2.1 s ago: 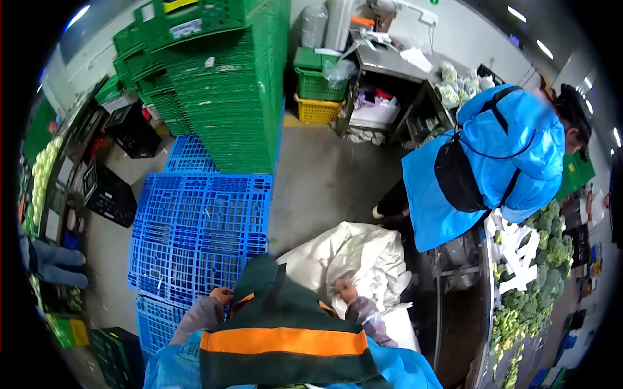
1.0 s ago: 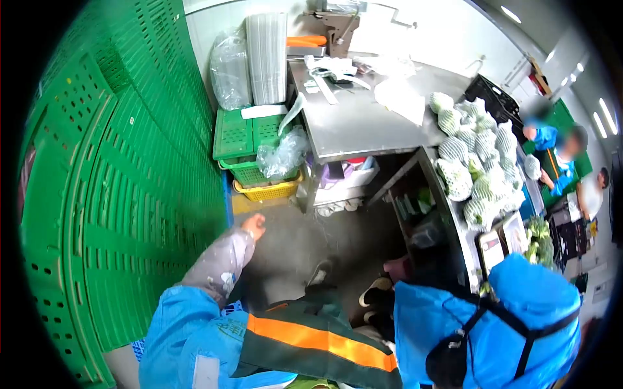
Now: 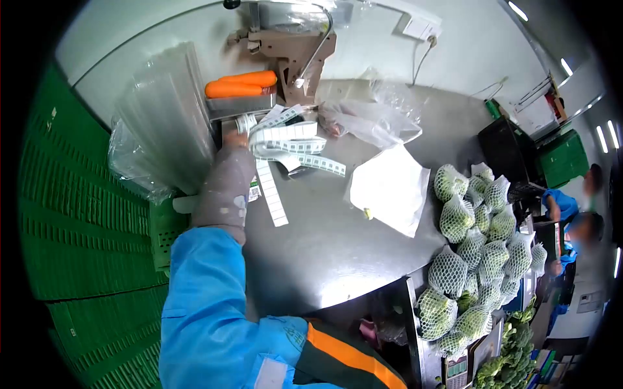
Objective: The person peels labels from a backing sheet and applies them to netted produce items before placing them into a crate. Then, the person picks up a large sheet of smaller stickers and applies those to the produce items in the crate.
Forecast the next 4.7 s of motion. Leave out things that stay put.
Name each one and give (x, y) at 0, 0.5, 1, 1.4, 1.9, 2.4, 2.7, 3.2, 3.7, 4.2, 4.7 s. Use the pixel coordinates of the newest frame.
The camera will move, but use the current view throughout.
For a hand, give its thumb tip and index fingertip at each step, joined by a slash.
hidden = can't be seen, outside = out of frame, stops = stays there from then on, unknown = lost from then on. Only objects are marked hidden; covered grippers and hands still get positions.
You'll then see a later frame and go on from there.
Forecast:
long strip of QR-code stickers: (268, 136) (360, 274) (449, 294) (361, 230) (352, 247) (343, 271) (338, 283) (347, 281) (343, 275) (338, 275) (331, 275)
left hand: (248, 128)/(242, 129) (368, 279)/(369, 278) (373, 334)/(389, 291) (258, 238)/(293, 184) (375, 304)/(377, 306) (350, 299)/(338, 305) (349, 300)/(339, 303) (328, 293)/(336, 254) (311, 280)/(321, 270) (320, 280)/(322, 266) (319, 279)/(319, 267)
right hand: (365, 354)/(366, 348) (402, 264)/(376, 263) (470, 271)/(473, 237) (472, 269)/(461, 265) (397, 300)/(381, 258) (367, 286)/(354, 276) (377, 307)/(363, 273) (367, 284)/(368, 282) (377, 279)/(375, 276) (368, 280)/(365, 277) (364, 282)/(360, 279)

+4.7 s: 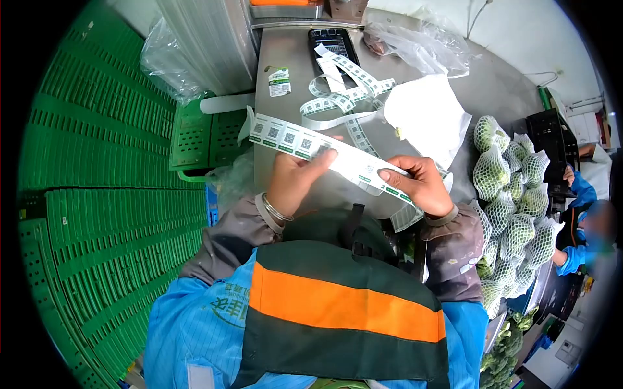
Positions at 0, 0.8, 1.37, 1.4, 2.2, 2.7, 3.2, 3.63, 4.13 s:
long strip of QR-code stickers: (346, 160) (349, 163) (356, 167) (354, 166) (358, 167) (359, 167) (359, 168) (360, 172) (371, 147)
left hand: (330, 153)/(334, 144) (336, 158)/(339, 151) (343, 156)/(346, 153) (340, 154)/(343, 152) (352, 160)/(354, 156) (350, 159)/(353, 155) (355, 162)/(357, 159) (356, 163)/(358, 160) (348, 141)/(348, 150)
right hand: (383, 175)/(379, 174) (383, 180)/(379, 179) (382, 180)/(379, 180) (383, 180)/(380, 180) (380, 180)/(377, 180) (380, 178)/(376, 178) (379, 179)/(375, 178) (375, 171)/(370, 170) (389, 151)/(384, 146)

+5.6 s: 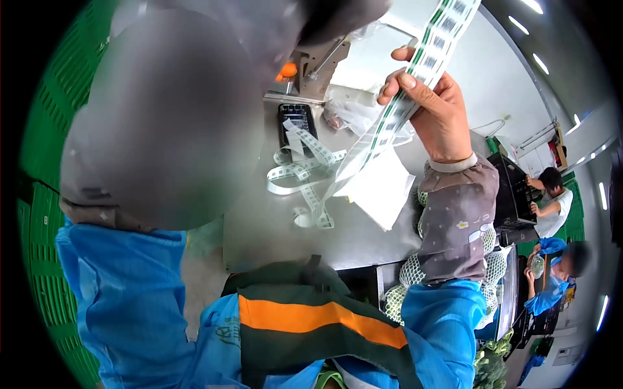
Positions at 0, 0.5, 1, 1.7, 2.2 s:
long strip of QR-code stickers: hidden hidden hidden (319, 245) (325, 227)

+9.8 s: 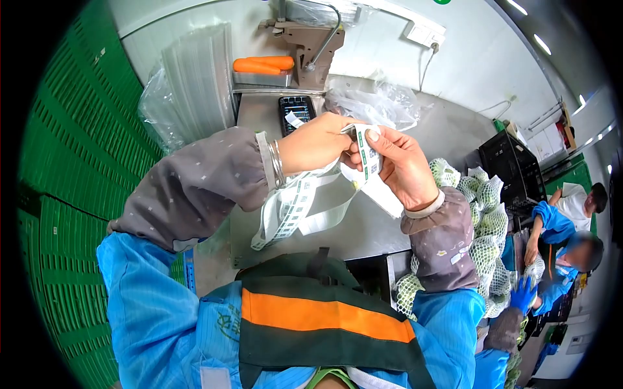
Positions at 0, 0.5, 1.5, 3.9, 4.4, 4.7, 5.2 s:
long strip of QR-code stickers: (362, 151) (365, 140) hidden (272, 146) (316, 240) (315, 242) (319, 238)
left hand: (352, 146)/(378, 138) (373, 128)/(386, 126) unknown
right hand: (374, 132)/(356, 133) (378, 129)/(367, 126) unknown

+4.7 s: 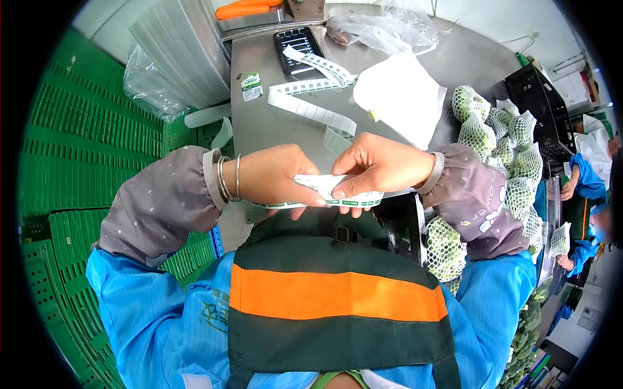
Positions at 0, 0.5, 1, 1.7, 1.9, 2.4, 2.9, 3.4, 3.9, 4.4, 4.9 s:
long strip of QR-code stickers: (323, 190) (326, 183) (313, 166) (297, 155) (291, 154) (273, 138) (255, 133) (244, 128) (197, 139) (300, 17) (487, 13)
remaining length of QR-code sticker strip: (304, 89) (304, 89) (304, 89) (319, 87) (317, 87) (325, 91) (326, 96) (321, 96) (326, 145) (335, 101) (335, 101)
left hand: (318, 205)/(306, 208) (324, 199)/(319, 206) (291, 175)/(291, 185) (259, 161)/(261, 172) (251, 158)/(254, 168) (220, 138)/(218, 149) (189, 133)/(191, 143) (191, 142)/(194, 151) (181, 148)/(184, 159) outside unknown
right hand: (340, 196)/(338, 200) (342, 191)/(338, 191) (350, 169)/(342, 172) (349, 158)/(341, 161) (347, 157)/(339, 158) (340, 150)/(332, 151) (350, 146)/(341, 148) (347, 121)/(342, 127) (372, 104)/(367, 109) outside (476, 14)/(464, 10)

